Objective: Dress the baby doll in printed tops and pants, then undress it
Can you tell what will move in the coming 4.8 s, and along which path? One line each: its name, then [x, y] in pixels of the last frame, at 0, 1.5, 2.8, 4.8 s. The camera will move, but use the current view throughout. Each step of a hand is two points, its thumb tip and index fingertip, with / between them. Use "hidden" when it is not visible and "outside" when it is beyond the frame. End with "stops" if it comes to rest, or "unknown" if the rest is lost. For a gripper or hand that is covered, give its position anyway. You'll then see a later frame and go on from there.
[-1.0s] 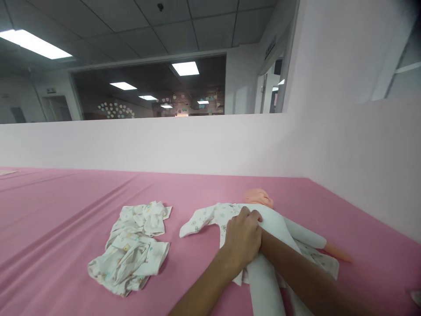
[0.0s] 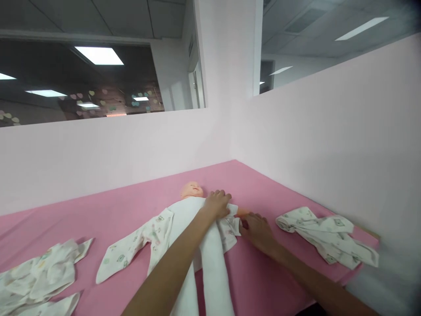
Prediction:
baby doll with white body: [194, 233] [190, 238] hidden [193, 251]
white printed long-sleeved baby top: [178, 233] [204, 233] [211, 224] [192, 236]
left hand: [227, 211]/[229, 201] [235, 200]/[231, 196] unknown
right hand: [240, 222]/[242, 228] [221, 210]/[220, 209] [221, 207]/[224, 213] [214, 217]/[214, 219]

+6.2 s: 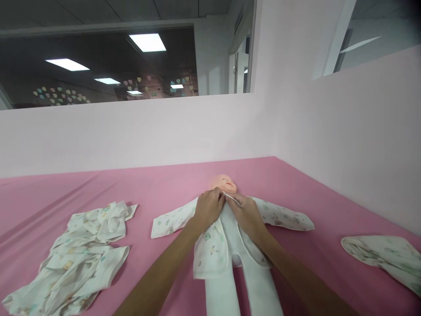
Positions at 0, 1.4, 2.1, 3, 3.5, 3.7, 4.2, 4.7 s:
left hand: [222, 195]/[220, 203] [217, 218]/[218, 221] [222, 212]/[224, 218] [225, 209]/[229, 217] [221, 216]/[228, 222] [225, 214]/[229, 221] [226, 208]/[225, 217] [227, 206]/[222, 216]
right hand: [229, 197]/[222, 199] [238, 214]/[236, 209] [240, 207]/[238, 212] [238, 208]/[236, 215] [236, 214]/[230, 216] [235, 215]/[226, 213] [236, 218]/[227, 206] [234, 221]/[226, 211]

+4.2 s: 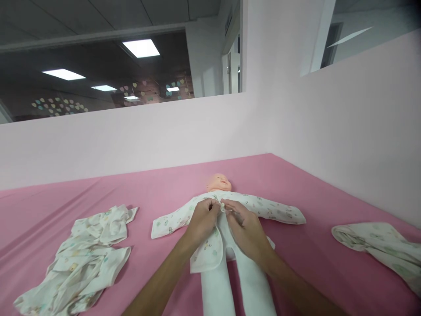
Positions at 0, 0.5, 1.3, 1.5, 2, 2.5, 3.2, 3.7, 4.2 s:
left hand: [219, 205]/[218, 214] [220, 203]/[215, 213] [213, 229]/[213, 236] [212, 227]/[216, 233] [220, 225]/[215, 235] [216, 230]/[220, 240] [217, 235]/[222, 243] [221, 237]/[221, 245] [222, 229]/[220, 242]
right hand: [229, 214]/[220, 203] [227, 217]/[220, 208] [240, 224]/[236, 226] [242, 220]/[239, 222] [243, 230]/[238, 226] unknown

